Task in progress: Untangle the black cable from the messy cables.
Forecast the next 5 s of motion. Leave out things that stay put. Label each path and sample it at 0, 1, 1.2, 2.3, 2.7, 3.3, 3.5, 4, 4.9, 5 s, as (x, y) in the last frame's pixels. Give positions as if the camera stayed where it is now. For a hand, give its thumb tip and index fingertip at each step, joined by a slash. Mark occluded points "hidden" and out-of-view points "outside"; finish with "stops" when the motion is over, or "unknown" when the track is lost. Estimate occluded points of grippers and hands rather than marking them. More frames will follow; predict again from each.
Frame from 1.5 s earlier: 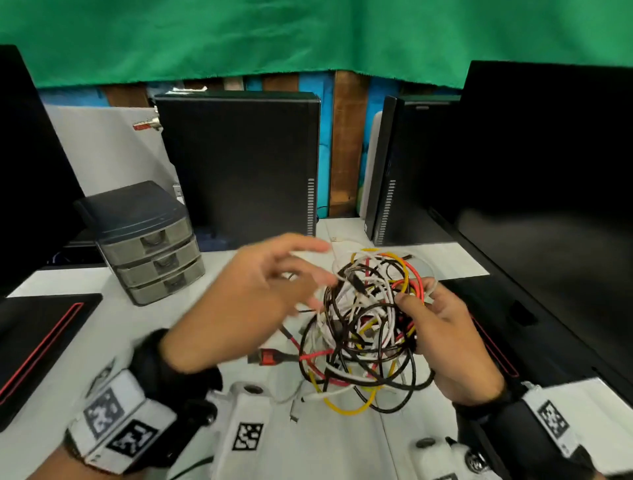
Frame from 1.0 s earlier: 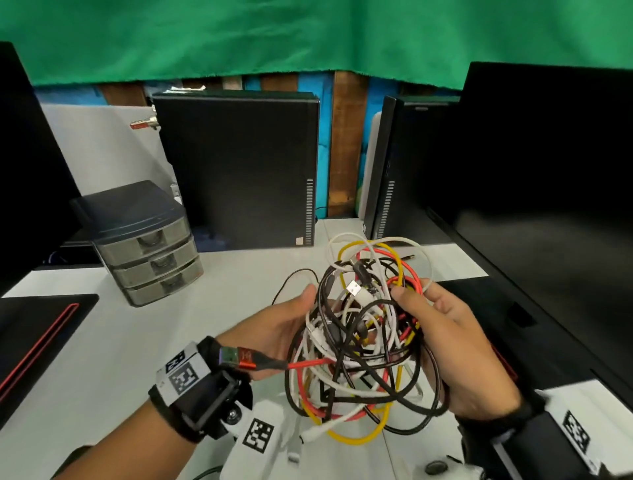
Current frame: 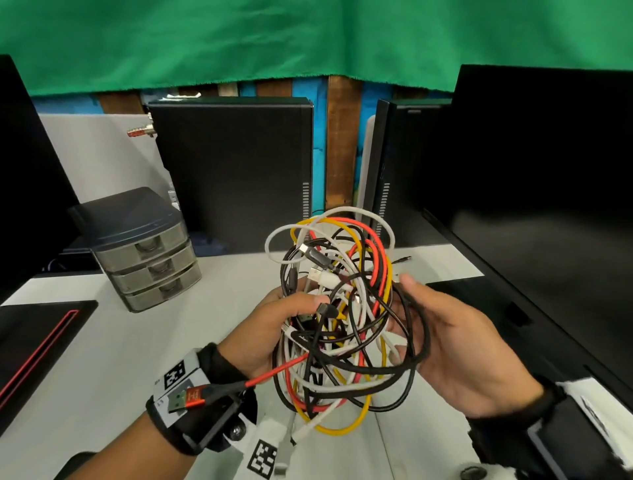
tangled bundle of multicolored cables: (338, 319) (340, 329) (344, 323) (350, 343) (347, 340) (335, 336) (325, 345) (305, 294) (335, 331) (317, 337)
thick black cable: (401, 361) (412, 335) (418, 327) (424, 317) (413, 281) (416, 300) (439, 292) (361, 315) (258, 225) (240, 244)
left hand: (326, 309)/(342, 293) (337, 305)/(349, 308) (337, 293)/(354, 280) (346, 316)/(355, 322) (328, 323)/(346, 338) (326, 303)/(331, 314) (314, 319)/(315, 327) (305, 293)/(287, 272) (325, 293)/(331, 271) (322, 320)/(325, 299)
right hand: (397, 279)/(361, 292) (387, 315)/(360, 305) (385, 300)/(374, 299) (399, 305)/(391, 303) (411, 281)/(410, 294) (441, 261)/(430, 246) (503, 233)/(482, 225) (373, 319)/(364, 322) (316, 267)/(317, 275) (300, 268)/(306, 279)

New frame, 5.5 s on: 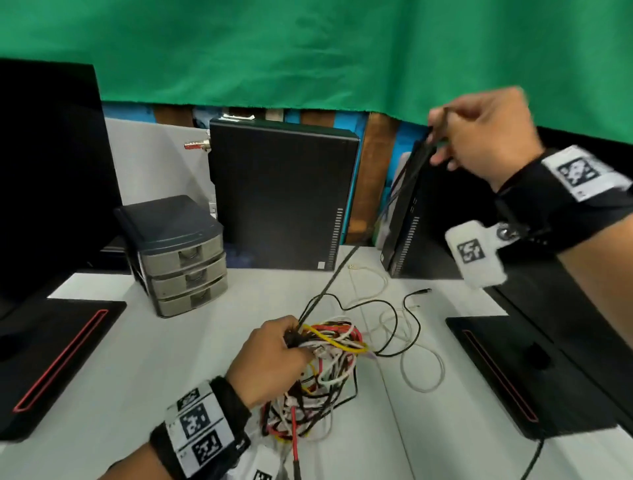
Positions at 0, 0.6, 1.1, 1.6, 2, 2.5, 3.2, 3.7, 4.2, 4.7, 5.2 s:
tangled bundle of multicolored cables: (316, 374) (339, 348) (355, 373) (386, 430) (347, 368) (355, 352) (394, 387) (393, 382) (383, 396) (371, 380) (333, 353)
thick black cable: (376, 228) (395, 347) (435, 311) (449, 369) (469, 366) (427, 359) (353, 419) (346, 429) (340, 461) (310, 470) (329, 423)
left hand: (317, 350)/(309, 347) (334, 338)/(336, 326) (342, 390)/(349, 362) (378, 458)/(384, 400) (363, 388)/(349, 363) (363, 360)/(363, 335) (393, 354)/(406, 344) (394, 360)/(394, 322) (389, 382)/(397, 335) (321, 299)/(370, 322) (336, 320)/(327, 306)
right hand: (431, 112)/(428, 130) (394, 369)/(393, 348) (441, 342)/(443, 300) (426, 375)/(416, 321) (492, 375)/(453, 356) (440, 356)/(426, 356) (415, 355)/(402, 353) (418, 356)/(411, 348) (399, 361)/(385, 362) (373, 341)/(368, 340) (371, 368)/(366, 370)

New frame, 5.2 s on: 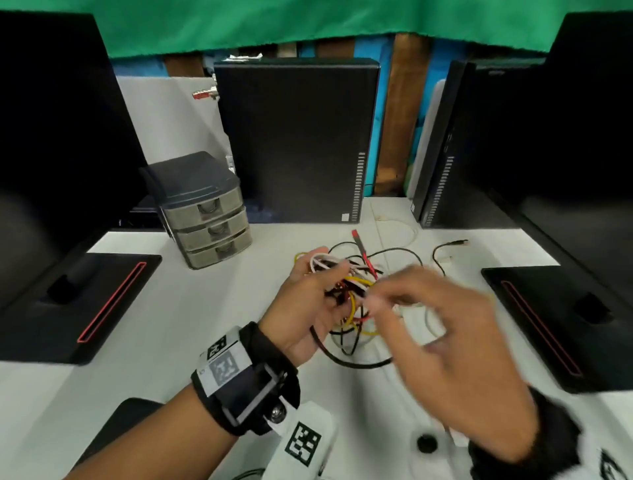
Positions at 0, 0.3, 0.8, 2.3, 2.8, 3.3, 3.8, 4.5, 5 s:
tangled bundle of multicolored cables: (346, 297) (366, 285) (337, 277) (383, 329) (353, 336) (263, 259) (319, 254) (373, 322) (357, 299)
thick black cable: (341, 361) (336, 325) (378, 404) (452, 411) (481, 402) (460, 267) (431, 258) (444, 292) (448, 281)
left hand: (348, 263)/(341, 251) (347, 247)/(366, 257) (317, 260)/(312, 226) (388, 305)/(383, 271) (359, 337)/(340, 322) (268, 249)/(264, 242) (330, 235)/(330, 230) (375, 285)/(390, 303) (352, 262)/(371, 265)
right hand: (370, 303)/(366, 306) (338, 347)/(346, 340) (379, 438)/(361, 417) (414, 317)/(407, 325) (446, 286)/(434, 300) (623, 232)/(616, 228) (439, 289)/(447, 233) (467, 277)/(454, 272) (463, 273)/(463, 286)

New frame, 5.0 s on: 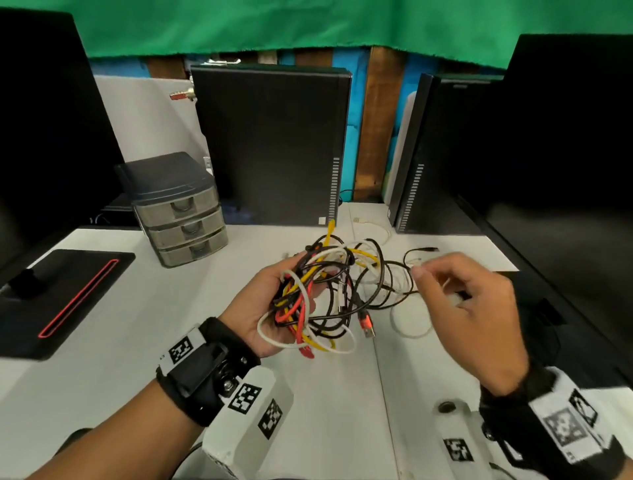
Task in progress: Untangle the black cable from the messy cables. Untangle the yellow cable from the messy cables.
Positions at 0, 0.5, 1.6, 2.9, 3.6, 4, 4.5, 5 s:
tangled bundle of multicolored cables: (318, 295) (340, 304) (262, 248) (261, 220) (278, 228) (309, 237) (340, 275) (351, 296)
thick black cable: (401, 277) (418, 298) (476, 222) (383, 272) (375, 345) (405, 350) (397, 381) (445, 296)
left hand: (313, 259)/(334, 263) (326, 264)/(361, 290) (241, 226)/(259, 229) (227, 186)/(265, 186) (255, 197)/(281, 194) (288, 216)/(308, 211) (349, 257)/(334, 236) (352, 273)/(350, 250)
right hand: (415, 270)/(414, 281) (368, 311)/(371, 318) (480, 223)/(551, 160) (429, 269)/(433, 296) (386, 289)/(396, 284) (372, 309)/(356, 310) (404, 291)/(397, 234) (462, 270)/(482, 210)

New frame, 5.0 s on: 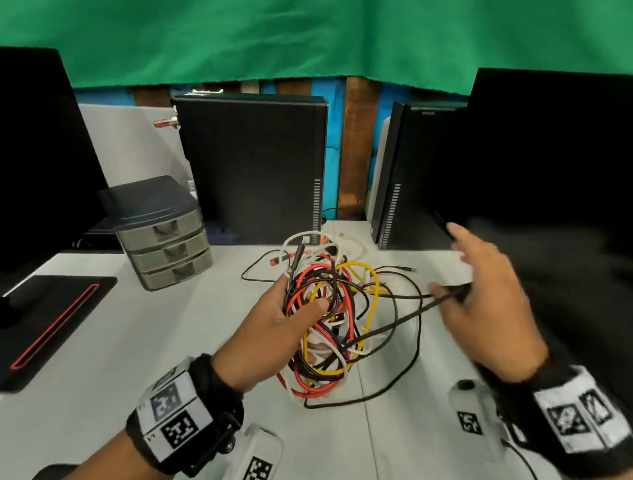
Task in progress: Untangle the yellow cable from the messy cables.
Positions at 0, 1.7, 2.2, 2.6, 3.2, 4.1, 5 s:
tangled bundle of multicolored cables: (324, 319) (239, 251) (292, 266) (284, 255) (333, 295) (291, 279) (311, 272)
thick black cable: (415, 315) (398, 289) (374, 340) (376, 306) (407, 303) (368, 356) (430, 316)
left hand: (325, 297)/(323, 274) (243, 255)/(239, 236) (288, 273)/(290, 241) (289, 267)/(284, 232) (336, 314)/(327, 255) (293, 239)/(291, 241) (289, 228)/(291, 233)
right hand: (431, 289)/(445, 232) (554, 243)/(550, 243) (336, 338)/(336, 326) (403, 295)/(409, 317) (412, 289)/(416, 292) (380, 310)/(383, 283) (415, 287)/(409, 291)

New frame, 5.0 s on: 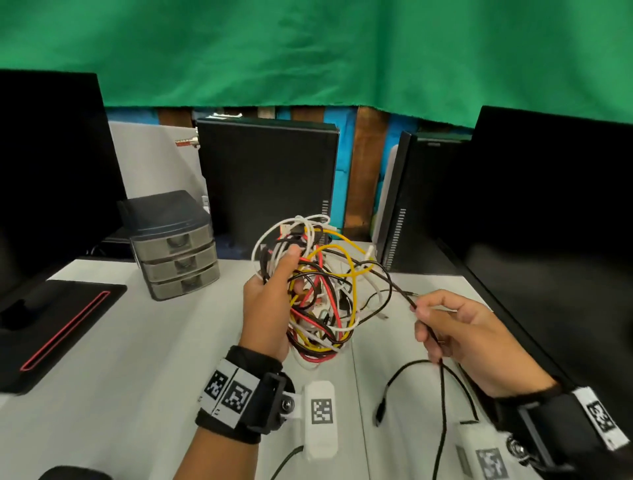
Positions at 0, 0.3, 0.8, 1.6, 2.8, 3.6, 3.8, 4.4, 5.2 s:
tangled bundle of multicolored cables: (316, 292) (347, 306) (404, 339) (346, 329) (346, 289) (267, 274) (349, 282) (298, 284) (344, 287)
thick black cable: (430, 341) (436, 360) (422, 427) (403, 292) (366, 394) (348, 350) (367, 388) (364, 379) (384, 384)
left hand: (298, 248)/(300, 253) (355, 275)/(345, 274) (406, 339)/(419, 313) (352, 317)/(360, 309) (369, 318)/(368, 280) (297, 293)/(290, 272) (375, 320)/(371, 285) (298, 287)/(298, 270) (357, 311)/(360, 288)
right hand: (417, 312)/(411, 315) (407, 313)/(400, 315) (394, 305)/(399, 325) (412, 319)/(377, 329) (395, 300)/(392, 265) (408, 297)/(415, 261) (364, 311)/(369, 276) (409, 303)/(415, 286) (370, 338)/(367, 320)

